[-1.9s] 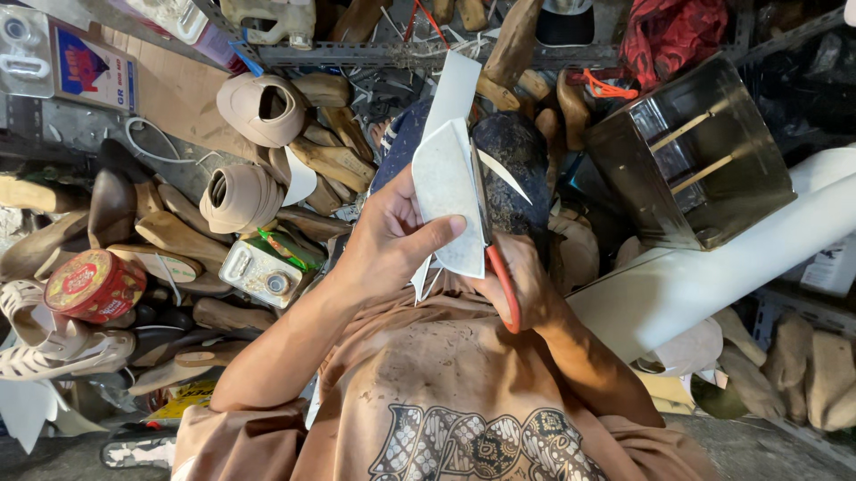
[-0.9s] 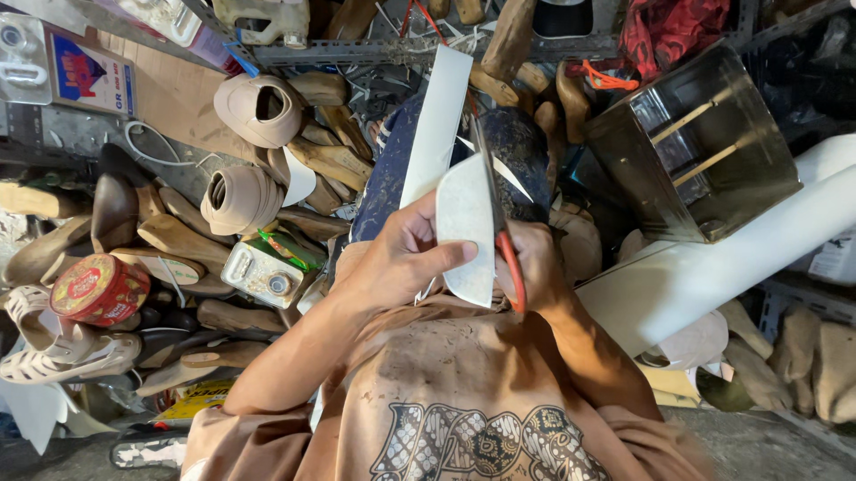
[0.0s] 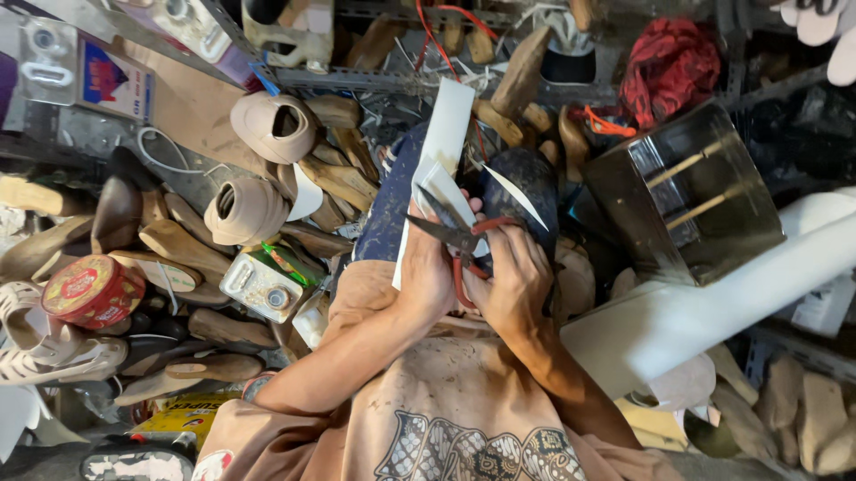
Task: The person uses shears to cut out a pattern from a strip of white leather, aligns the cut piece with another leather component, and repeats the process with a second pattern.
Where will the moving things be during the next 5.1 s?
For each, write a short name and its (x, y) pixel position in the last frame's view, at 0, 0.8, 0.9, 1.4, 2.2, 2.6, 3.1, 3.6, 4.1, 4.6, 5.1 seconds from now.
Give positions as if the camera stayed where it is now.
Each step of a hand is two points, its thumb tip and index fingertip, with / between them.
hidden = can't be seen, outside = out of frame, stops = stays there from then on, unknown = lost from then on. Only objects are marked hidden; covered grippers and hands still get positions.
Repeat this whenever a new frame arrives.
red-handled shears: (465, 242) (463, 223) (464, 225) (483, 228) (529, 332) (534, 340) stops
curved off-white pattern template: (452, 203) (443, 206) (445, 206) (454, 210) (517, 233) stops
curved white leather cutout: (436, 195) (427, 194) (427, 194) (417, 184) hidden hidden hidden outside outside outside hidden
beige leather shoe upper: (273, 126) (273, 126) (273, 126) (273, 126) (273, 126) (273, 126) (273, 126) (267, 127) (273, 129) (265, 127) (380, 361)
left hand: (435, 213)/(444, 193) (439, 212)/(442, 193) (437, 212)/(447, 193) (411, 200)/(418, 173) (411, 129)/(406, 114) (449, 246)/(403, 188) (257, 208)/(225, 202) (287, 154)/(278, 140) (312, 151)/(307, 141) (272, 166)/(266, 174) (425, 290)/(416, 292)
right hand: (465, 253)/(481, 228) (451, 246)/(469, 225) (452, 246)/(471, 226) (454, 250)/(473, 241) (535, 355)/(539, 326) (496, 262)/(497, 237) (533, 273)/(535, 256) (521, 250)/(521, 230) (546, 251)/(547, 234) (514, 216)/(510, 209) (470, 271)/(462, 259)

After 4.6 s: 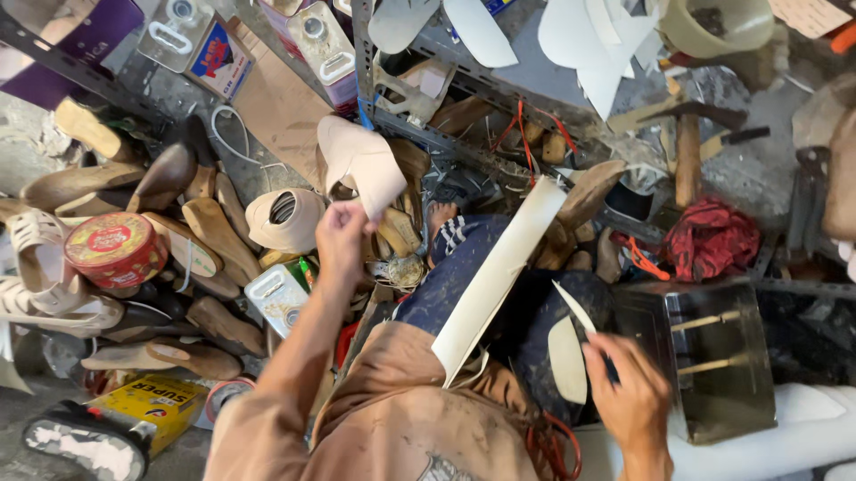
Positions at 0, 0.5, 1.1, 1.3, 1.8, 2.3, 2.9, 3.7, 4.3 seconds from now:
curved off-white pattern template: (567, 359) (567, 359) (567, 359) (567, 359) (567, 359) (567, 359) (575, 365) (553, 410) (560, 418)
beige leather shoe upper: (361, 163) (415, 444) (404, 439) (459, 468) (444, 460) outside (400, 399) (450, 419) (460, 448)
left hand: (370, 213)/(361, 217) (498, 402)/(491, 402) (512, 443)/(492, 436) (520, 455)/(501, 438) (499, 438)/(482, 451) (492, 430)/(483, 426) (475, 412)/(479, 390) (448, 345)/(450, 340) (499, 377)/(502, 382)
right hand: (591, 354)/(589, 346) (559, 410)/(552, 394) (584, 416)/(574, 410) (603, 406)/(590, 400) (561, 396)/(555, 392) (548, 437)/(543, 413) (565, 381)/(584, 376) (555, 401)/(559, 401) (560, 397)/(564, 399)

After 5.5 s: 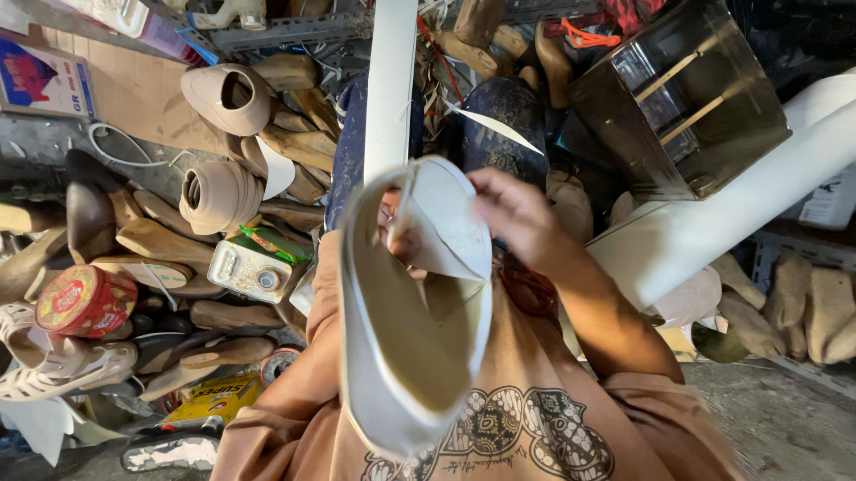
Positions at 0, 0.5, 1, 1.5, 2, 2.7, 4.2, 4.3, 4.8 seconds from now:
long white leather strip: (389, 100) (389, 100) (389, 100) (389, 100) (389, 100) (389, 100) (232, 76) (229, 77) (210, 92)
curved off-white pattern template: (455, 216) (472, 242) (477, 216) (482, 193) (486, 173) (508, 205) (529, 207) stops
beige leather shoe upper: (415, 305) (395, 295) (421, 320) (438, 298) (368, 254) (211, 91) (192, 110) stops
left hand: (405, 249)/(388, 219) (427, 244)/(416, 210) (426, 274)/(431, 241) (422, 257)/(437, 212) (359, 210)/(357, 189) (243, 123)/(243, 117) (348, 164)/(340, 128) (319, 156)/(319, 113) (376, 205)/(365, 184)
right hand: (475, 210)/(465, 201) (487, 227)/(481, 194) (493, 253)/(498, 219) (484, 218)/(492, 210) (520, 173)/(527, 170) (520, 199)/(543, 165) (420, 227)/(418, 215) (419, 230)/(418, 223) (549, 194)/(531, 184)

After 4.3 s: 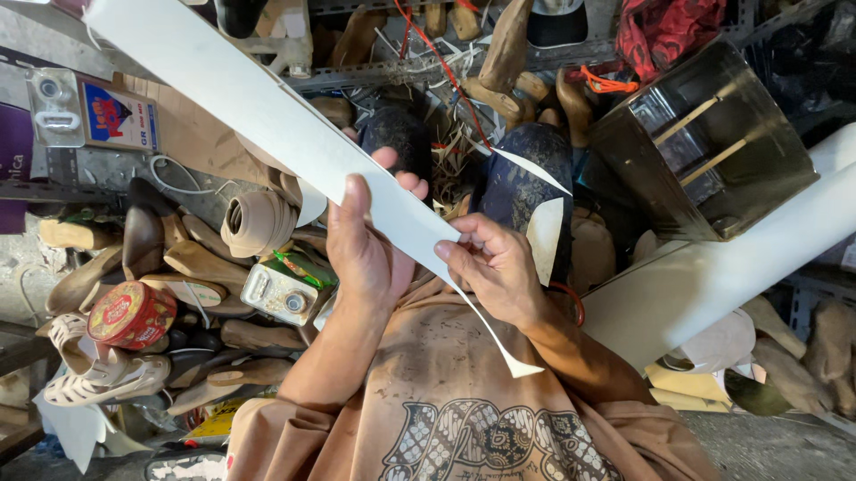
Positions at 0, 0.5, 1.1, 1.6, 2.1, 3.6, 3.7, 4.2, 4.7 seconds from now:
long white leather strip: (288, 123) (266, 133) (341, 128) (343, 144) (340, 180) (308, 155) (319, 156) (311, 149) (319, 156)
curved off-white pattern template: (544, 238) (546, 240) (518, 217) (491, 274) (483, 289) (464, 274) (464, 286) stops
left hand: (356, 189)/(358, 152) (403, 233)/(394, 214) (447, 247)/(441, 240) (369, 228)/(390, 168) (304, 177)/(347, 132) (370, 214)/(392, 174) (359, 218)/(396, 173) (419, 229)/(407, 186) (415, 230)/(413, 175)
right hand: (441, 257)/(441, 250) (566, 227)/(549, 217) (546, 235)/(549, 220) (485, 248)/(494, 256) (475, 267)/(484, 276) (471, 265)/(464, 265) (464, 272)/(461, 276) (473, 267)/(466, 275) (460, 274)/(470, 277)

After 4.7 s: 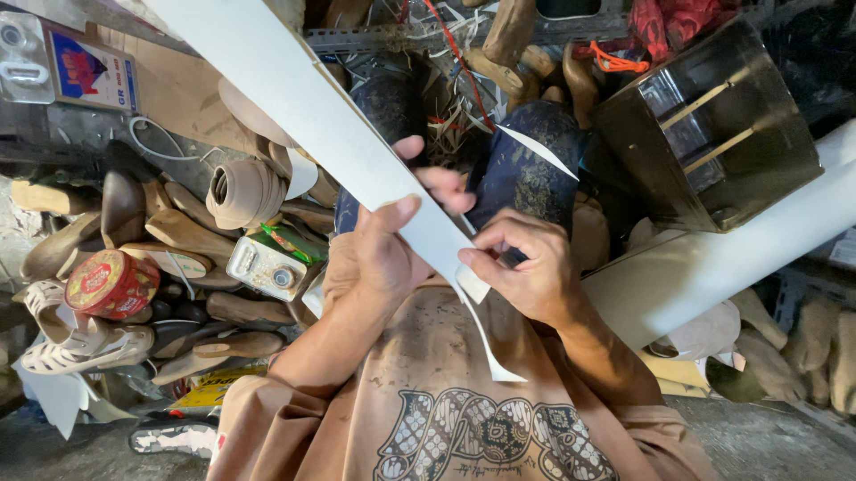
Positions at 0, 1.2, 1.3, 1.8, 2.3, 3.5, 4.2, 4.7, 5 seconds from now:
red-handled shears: (533, 295) (533, 295) (533, 295) (533, 295) (533, 295) (533, 295) (537, 297) (505, 253) (481, 226)
long white leather strip: (314, 123) (320, 117) (315, 107) (379, 124) (309, 113) (328, 114) (239, 111) (205, 83) (231, 116)
curved off-white pattern template: (471, 274) (464, 178) (464, 172) (471, 250) (531, 162) (432, 199) (383, 161) (372, 107) (392, 140)
left hand: (417, 210)/(417, 149) (441, 202)/(434, 166) (441, 200)/(432, 167) (433, 204)/(438, 171) (423, 216)/(419, 211) (453, 222)/(452, 213) (417, 170)/(415, 172) (406, 112)/(402, 111) (417, 148)/(417, 149)
right hand: (463, 258)/(474, 261) (481, 221)/(483, 207) (475, 219)/(474, 204) (473, 228)/(477, 239) (559, 196)/(565, 176) (531, 196)/(514, 187) (544, 326)/(549, 288) (495, 305)/(503, 284) (467, 277)/(471, 259)

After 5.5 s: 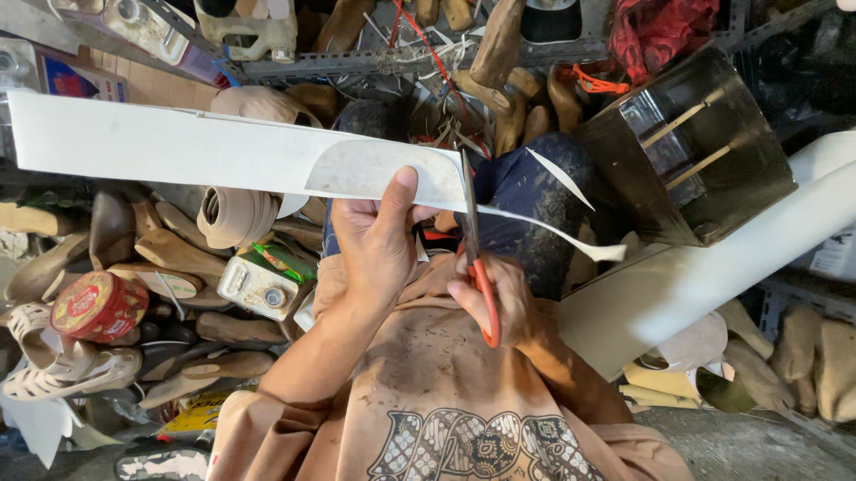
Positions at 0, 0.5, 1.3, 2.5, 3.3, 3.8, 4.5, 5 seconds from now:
red-handled shears: (473, 247) (478, 251) (481, 256) (477, 268) (468, 266) (471, 269) (466, 268) (448, 272)
long white leather strip: (241, 154) (238, 159) (237, 139) (336, 124) (385, 137) (388, 139) (403, 154) (387, 161)
curved off-white pattern template: (385, 174) (393, 191) (397, 209) (403, 218) (424, 247) (427, 252) (429, 269) (405, 279)
left hand: (409, 180)/(402, 172) (417, 200)/(413, 202) (432, 217)/(434, 234) (439, 238)/(442, 227) (429, 231)/(431, 231) (429, 237)/(431, 236) (431, 256)/(435, 251) (416, 274)/(422, 267)
right hand: (454, 291)/(464, 295) (457, 291)/(467, 297) (460, 305)/(473, 309) (466, 320)/(481, 326) (457, 315)/(457, 306) (453, 305)/(462, 309) (443, 303)/(455, 308) (435, 311)/(453, 316)

